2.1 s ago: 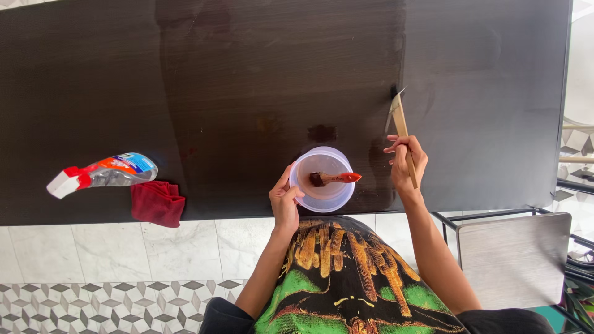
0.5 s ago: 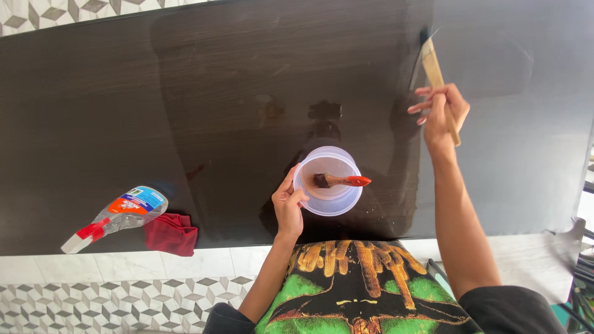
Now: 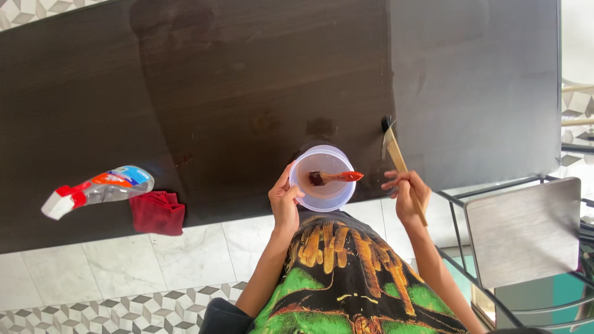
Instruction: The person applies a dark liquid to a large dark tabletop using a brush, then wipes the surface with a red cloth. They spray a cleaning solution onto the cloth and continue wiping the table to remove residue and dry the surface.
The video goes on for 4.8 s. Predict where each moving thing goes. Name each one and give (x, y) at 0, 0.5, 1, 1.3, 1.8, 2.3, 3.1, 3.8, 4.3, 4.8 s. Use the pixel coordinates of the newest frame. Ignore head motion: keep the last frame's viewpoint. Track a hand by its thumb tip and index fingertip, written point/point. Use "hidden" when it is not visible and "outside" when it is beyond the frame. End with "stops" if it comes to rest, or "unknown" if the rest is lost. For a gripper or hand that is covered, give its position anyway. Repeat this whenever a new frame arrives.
translucent plastic tub: (322, 178) (325, 195) (315, 206) (311, 206) (312, 204) (312, 196) (324, 174) (334, 160) (338, 149) (337, 143)
long wooden-handled brush: (403, 172) (397, 225) (400, 189) (368, 205) (368, 199) (390, 136) (395, 111) (404, 82) (421, 74) (416, 52)
small red-handled brush: (335, 177) (337, 193) (327, 201) (322, 201) (322, 199) (324, 190) (337, 169) (346, 156) (351, 144) (350, 140)
left hand: (300, 194)/(294, 164) (303, 208)/(298, 180) (296, 222)/(287, 196) (294, 223)/(282, 198) (296, 225)/(281, 199) (297, 218)/(283, 191) (306, 192)/(296, 163) (314, 179)/(304, 150) (318, 168)/(306, 139) (316, 162)/(305, 135)
right hand: (405, 178)/(395, 181) (397, 230)/(388, 232) (400, 195)/(389, 193) (370, 211)/(362, 211) (371, 200)/(358, 203) (395, 142)/(382, 140) (398, 113)/(387, 121) (411, 92)/(398, 94) (426, 69)/(415, 80) (431, 54)/(417, 59)

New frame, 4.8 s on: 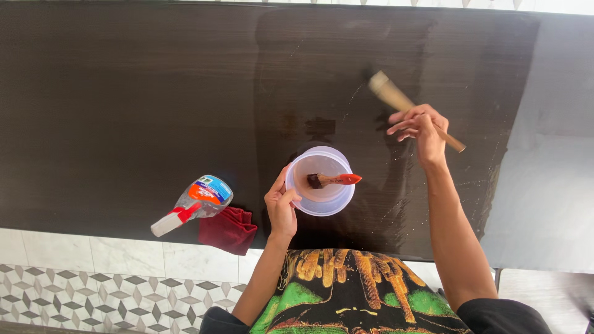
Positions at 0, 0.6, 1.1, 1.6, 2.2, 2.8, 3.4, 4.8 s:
translucent plastic tub: (320, 181) (320, 179) (319, 177) (318, 177) (314, 175) (307, 173) (304, 171) (300, 175)
long wooden-handled brush: (412, 109) (427, 79) (420, 68) (411, 75) (409, 71) (375, 50) (367, 48) (358, 62)
small red-handled brush: (334, 180) (334, 178) (333, 177) (332, 176) (329, 174) (321, 171) (318, 170) (314, 172)
left hand: (296, 196)/(291, 166) (295, 193)/(290, 163) (294, 193)/(289, 163) (293, 191)/(287, 163) (291, 190)/(285, 162) (284, 190)/(277, 162) (280, 189)/(273, 162) (278, 192)/(270, 165)
right hand: (426, 115)/(412, 117) (435, 90)/(423, 93) (427, 75)/(412, 83) (416, 75)/(402, 78) (417, 75)/(404, 83) (388, 44)/(376, 57) (378, 34)/(370, 53) (367, 60)/(358, 69)

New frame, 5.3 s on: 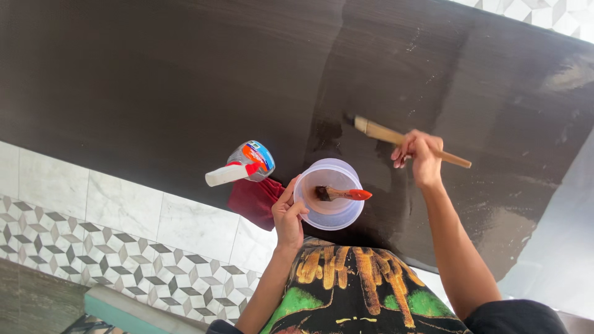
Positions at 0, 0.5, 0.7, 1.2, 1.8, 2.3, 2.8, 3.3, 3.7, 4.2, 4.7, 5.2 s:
translucent plastic tub: (329, 194) (361, 255) (369, 276) (372, 304) (384, 326) outside outside (290, 325) (203, 298) (187, 246) (224, 248) (224, 248)
long wooden-handled brush: (407, 142) (445, 212) (466, 232) (440, 258) (444, 284) (466, 323) (398, 333) (323, 329) (237, 313) (206, 256) (250, 257) (250, 257)
small red-handled brush: (343, 194) (376, 258) (385, 281) (388, 310) (399, 331) outside outside (300, 325) (209, 299) (192, 242) (231, 245) (231, 245)
red cloth: (255, 201) (255, 201) (255, 201) (255, 201) (255, 201) (255, 201) (255, 201) (255, 201) (255, 201) (255, 201) (298, 227) (358, 282)
left hand: (303, 208)/(300, 178) (314, 226)/(314, 195) (316, 233)/(317, 200) (316, 244)/(316, 213) (323, 253)/(325, 221) (331, 253)/(333, 224) (325, 254)/(326, 225) (275, 245)/(275, 216) (232, 228)/(226, 201) (222, 195)/(211, 173) (254, 229)/(263, 222) (329, 261)/(326, 234)
right hand: (421, 138)/(407, 146) (451, 212)/(436, 209) (456, 226)/(441, 225) (431, 248)/(418, 246) (433, 269)/(420, 266) (461, 308)/(444, 305) (377, 273)/(381, 265) (313, 269)/(326, 237) (266, 241)/(275, 211) (288, 215)/(289, 194) (301, 219)/(307, 207) (370, 258)/(360, 253)

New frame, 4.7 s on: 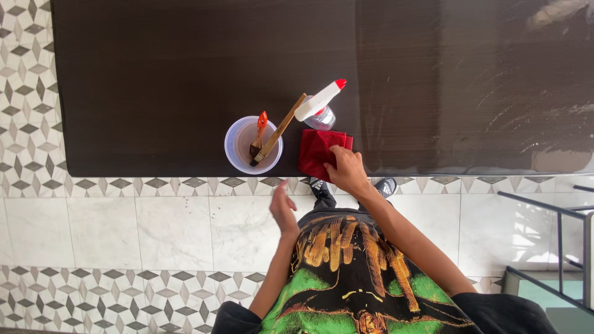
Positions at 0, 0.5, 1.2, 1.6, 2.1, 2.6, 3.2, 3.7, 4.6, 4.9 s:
red cloth: (325, 153) (438, 158) (592, 98) (539, 97) (560, 31) (576, 85) (451, 63) (501, 91) (434, 81) (458, 117)
left hand: (282, 187)/(290, 180) (364, 184)/(355, 153) (448, 149)/(452, 134) (428, 148)/(431, 127) (435, 96)/(437, 67) (456, 141)/(464, 112) (366, 119)/(359, 94) (418, 133)/(420, 106) (380, 118)/(378, 90) (401, 153)/(400, 126)
right hand: (326, 165)/(330, 152) (405, 172)/(393, 171) (514, 146)/(511, 132) (445, 145)/(449, 120) (443, 90)/(450, 60) (463, 138)/(477, 109) (370, 114)/(369, 84) (422, 133)/(427, 105) (385, 113)/(386, 86) (406, 150)/(408, 124)

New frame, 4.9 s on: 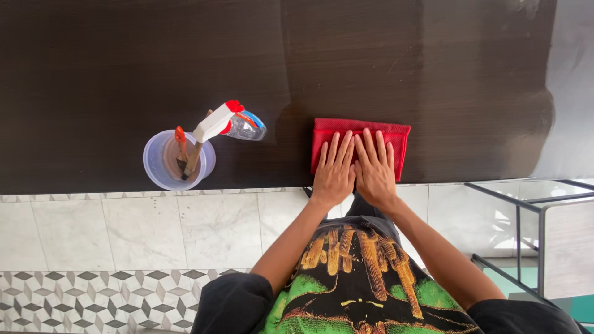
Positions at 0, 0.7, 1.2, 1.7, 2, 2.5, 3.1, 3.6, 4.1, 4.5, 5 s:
red cloth: (360, 148) (312, 93) (347, 141) (274, 103) (310, 51) (327, 134) (329, 37) (350, 105) outside (387, 29) (306, 78)
left hand: (353, 165)/(350, 138) (303, 104)/(291, 77) (339, 152)/(332, 124) (270, 119)/(256, 94) (307, 66)/(295, 35) (319, 146)/(313, 119) (327, 53)/(316, 17) (346, 120)/(339, 90) (306, 5)/outside (383, 39)/outside (304, 95)/(288, 67)
right hand: (357, 163)/(358, 136) (305, 102)/(300, 74) (343, 154)/(342, 126) (272, 119)/(261, 90) (308, 63)/(302, 31) (324, 153)/(322, 123) (330, 51)/(326, 15) (350, 125)/(347, 93) (307, 7)/outside (388, 48)/(387, 8) (310, 107)/(297, 71)

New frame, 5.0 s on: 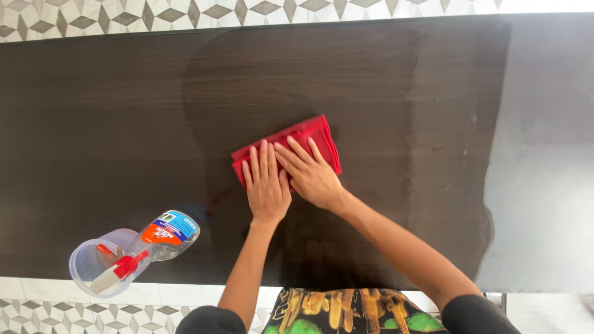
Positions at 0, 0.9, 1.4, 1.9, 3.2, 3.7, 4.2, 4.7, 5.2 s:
red cloth: (286, 155) (360, 195) (311, 122) (369, 92) (387, 166) (410, 77) (391, 158) (368, 248) (399, 225)
left hand: (284, 170)/(268, 145) (358, 206)/(354, 178) (309, 136)/(295, 110) (368, 102)/(365, 70) (382, 180)/(382, 150) (405, 87)/(405, 45) (389, 172)/(390, 137) (364, 255)/(363, 228) (400, 239)/(400, 210)
right hand: (289, 180)/(277, 149) (366, 221)/(360, 189) (314, 147)/(305, 117) (377, 117)/(373, 84) (392, 190)/(388, 160) (414, 90)/(418, 49) (393, 175)/(401, 140) (371, 259)/(374, 231) (404, 240)/(408, 212)

